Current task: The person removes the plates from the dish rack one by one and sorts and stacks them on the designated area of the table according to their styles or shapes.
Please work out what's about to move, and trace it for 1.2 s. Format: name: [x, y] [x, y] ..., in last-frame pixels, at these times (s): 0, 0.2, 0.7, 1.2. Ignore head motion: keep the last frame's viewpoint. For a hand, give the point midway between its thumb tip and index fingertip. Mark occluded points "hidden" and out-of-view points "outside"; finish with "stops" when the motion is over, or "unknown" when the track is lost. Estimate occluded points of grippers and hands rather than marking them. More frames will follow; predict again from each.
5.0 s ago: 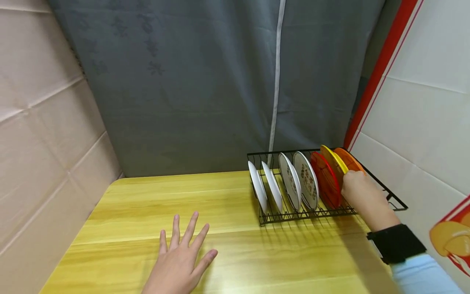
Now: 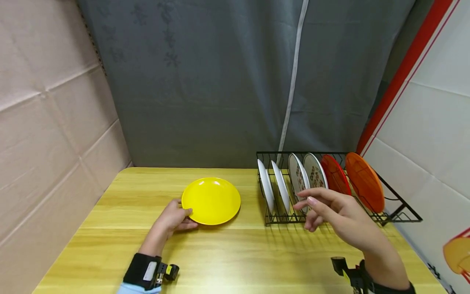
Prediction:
left hand: [190, 208] [188, 208] [186, 194] [203, 187]

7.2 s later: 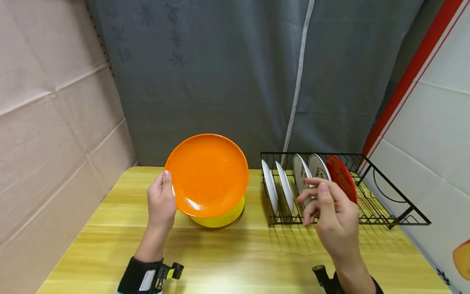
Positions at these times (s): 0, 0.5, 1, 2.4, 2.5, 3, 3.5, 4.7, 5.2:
orange plate: [206, 176] [208, 187] [211, 195] [215, 201] stops
left hand: [174, 175] [181, 190] [186, 195] [193, 200] [192, 197] [198, 179] [193, 185] [195, 186] [197, 186]
right hand: [315, 186] [315, 185] [314, 185] [316, 184] [318, 183] [323, 182] [322, 182] [360, 195] [360, 205]

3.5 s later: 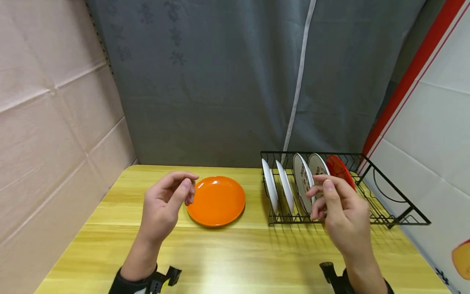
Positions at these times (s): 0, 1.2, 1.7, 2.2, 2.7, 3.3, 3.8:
red plate: [340, 171] [340, 171] [343, 184] [345, 184] [351, 178] [384, 148] [373, 140]
right hand: [323, 182] [360, 195] [360, 205] [365, 205] [372, 198] [395, 183] [377, 183]

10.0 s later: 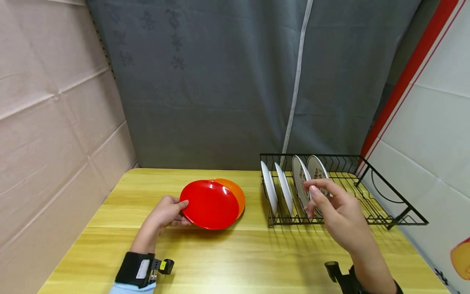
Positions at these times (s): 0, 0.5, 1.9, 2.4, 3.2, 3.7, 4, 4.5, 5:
white plate with red lettering and dark rim: [301, 183] [301, 183] [301, 183] [301, 183] [301, 183] [301, 183] [302, 183] [303, 183] [310, 161]
left hand: [189, 206] [190, 214] [180, 182] [179, 184] [180, 187] [183, 187] [185, 188] stops
right hand: [310, 189] [308, 190] [332, 185] [328, 186] [316, 187] [314, 195] [314, 202] [319, 200] [330, 183]

